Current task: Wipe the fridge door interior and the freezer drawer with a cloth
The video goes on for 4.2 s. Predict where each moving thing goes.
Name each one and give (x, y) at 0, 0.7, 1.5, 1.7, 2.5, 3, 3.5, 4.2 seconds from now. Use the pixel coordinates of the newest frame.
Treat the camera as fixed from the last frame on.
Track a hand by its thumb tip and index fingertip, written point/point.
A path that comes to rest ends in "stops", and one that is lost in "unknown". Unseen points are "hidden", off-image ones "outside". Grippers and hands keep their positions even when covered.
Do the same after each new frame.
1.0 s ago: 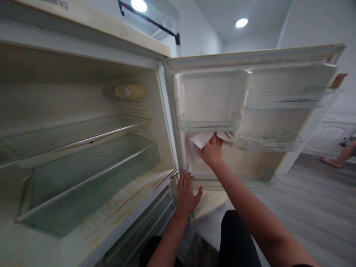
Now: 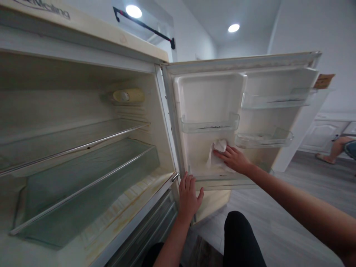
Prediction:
white cloth: (219, 151) (245, 159) (207, 164) (225, 163) (195, 177) (187, 175) (195, 170) hidden
white fridge door with clear shelves: (236, 122) (234, 124) (230, 126) (228, 124) (224, 123) (235, 122) (233, 121) (230, 121)
right hand: (224, 159)/(214, 152) (251, 154)/(248, 148) (214, 167)/(205, 168) (232, 163)/(221, 165) (203, 175)/(198, 174) (194, 173)/(190, 171) (201, 172)/(198, 172) unknown

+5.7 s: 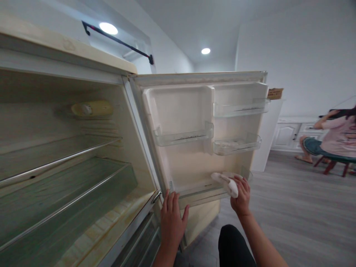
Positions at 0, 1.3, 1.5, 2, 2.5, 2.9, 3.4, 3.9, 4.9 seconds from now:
white cloth: (227, 184) (175, 200) (180, 200) (226, 182) (236, 169) (222, 191) (240, 171) (238, 181) hidden
white fridge door with clear shelves: (205, 137) (207, 134) (206, 135) (200, 135) (198, 134) (198, 129) (196, 128) (197, 130) (202, 130)
left hand: (186, 204)/(180, 194) (177, 208)/(175, 194) (181, 210)/(178, 193) (187, 205)/(182, 194) (188, 204)/(182, 194) (192, 202)/(184, 191) (193, 200)/(186, 190) (192, 202)/(185, 191) (187, 206)/(182, 193)
right hand: (234, 189)/(228, 181) (176, 205)/(175, 194) (181, 205)/(183, 194) (228, 179)/(228, 177) (238, 172)/(242, 166) (216, 193)/(213, 189) (222, 166)/(226, 163) (222, 171)/(222, 168) unknown

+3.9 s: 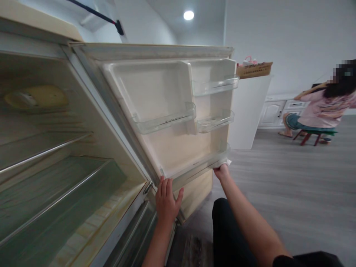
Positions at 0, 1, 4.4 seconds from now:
white cloth: (224, 162) hidden (186, 175)
white fridge door with clear shelves: (181, 115) (186, 115) (201, 116)

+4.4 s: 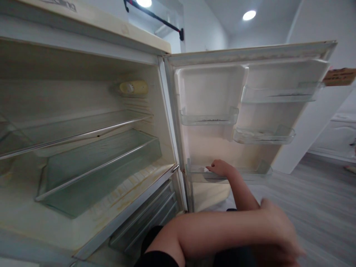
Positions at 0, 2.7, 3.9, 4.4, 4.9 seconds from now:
white cloth: (210, 170) outside (153, 225) (164, 235) outside
white fridge door with clear shelves: (239, 120) (125, 130) (78, 126) (98, 133) (94, 145)
right hand: (206, 167)/(212, 172) outside (155, 215)/(159, 223) (162, 221)/(164, 231) (181, 253)/(177, 263)

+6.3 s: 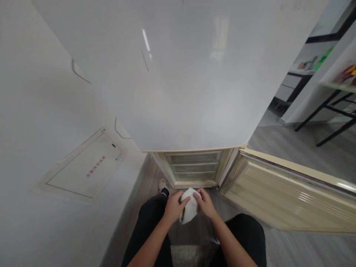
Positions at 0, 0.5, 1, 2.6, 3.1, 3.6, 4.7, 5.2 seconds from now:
white cloth: (189, 205) (191, 193) (190, 189) (206, 193) (210, 194) (207, 198) (208, 203) (189, 185)
white freezer drawer: (194, 158) (194, 158) (194, 158) (197, 161) (198, 170) (198, 174) (194, 173) (194, 173)
left hand: (189, 200)/(185, 203) (193, 183)/(194, 183) (197, 184)/(197, 188) (190, 167)/(191, 168) (193, 184)/(192, 186) (194, 189)/(193, 191) (199, 222)/(199, 205) (176, 186)/(177, 186)
right hand: (194, 196)/(197, 200) (195, 185)/(194, 185) (197, 181)/(188, 188) (213, 190)/(209, 188) (219, 190)/(214, 188) (213, 192)/(206, 193) (216, 202)/(208, 197) (195, 190)/(190, 182)

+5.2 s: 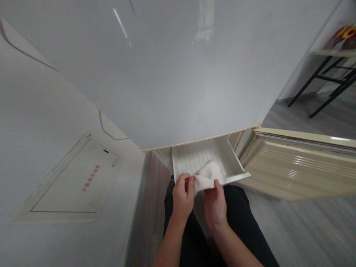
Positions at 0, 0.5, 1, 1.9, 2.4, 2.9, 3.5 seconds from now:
white cloth: (206, 177) (193, 186) (199, 168) (204, 153) (195, 158) (205, 157) (195, 164)
white freezer drawer: (207, 162) (207, 162) (207, 167) (207, 169) (206, 166) stops
left hand: (192, 180)/(193, 180) (215, 196)/(219, 196) (176, 185)/(171, 179) (174, 186)/(172, 182) stops
right hand: (215, 180)/(207, 173) (210, 187)/(201, 194) unknown

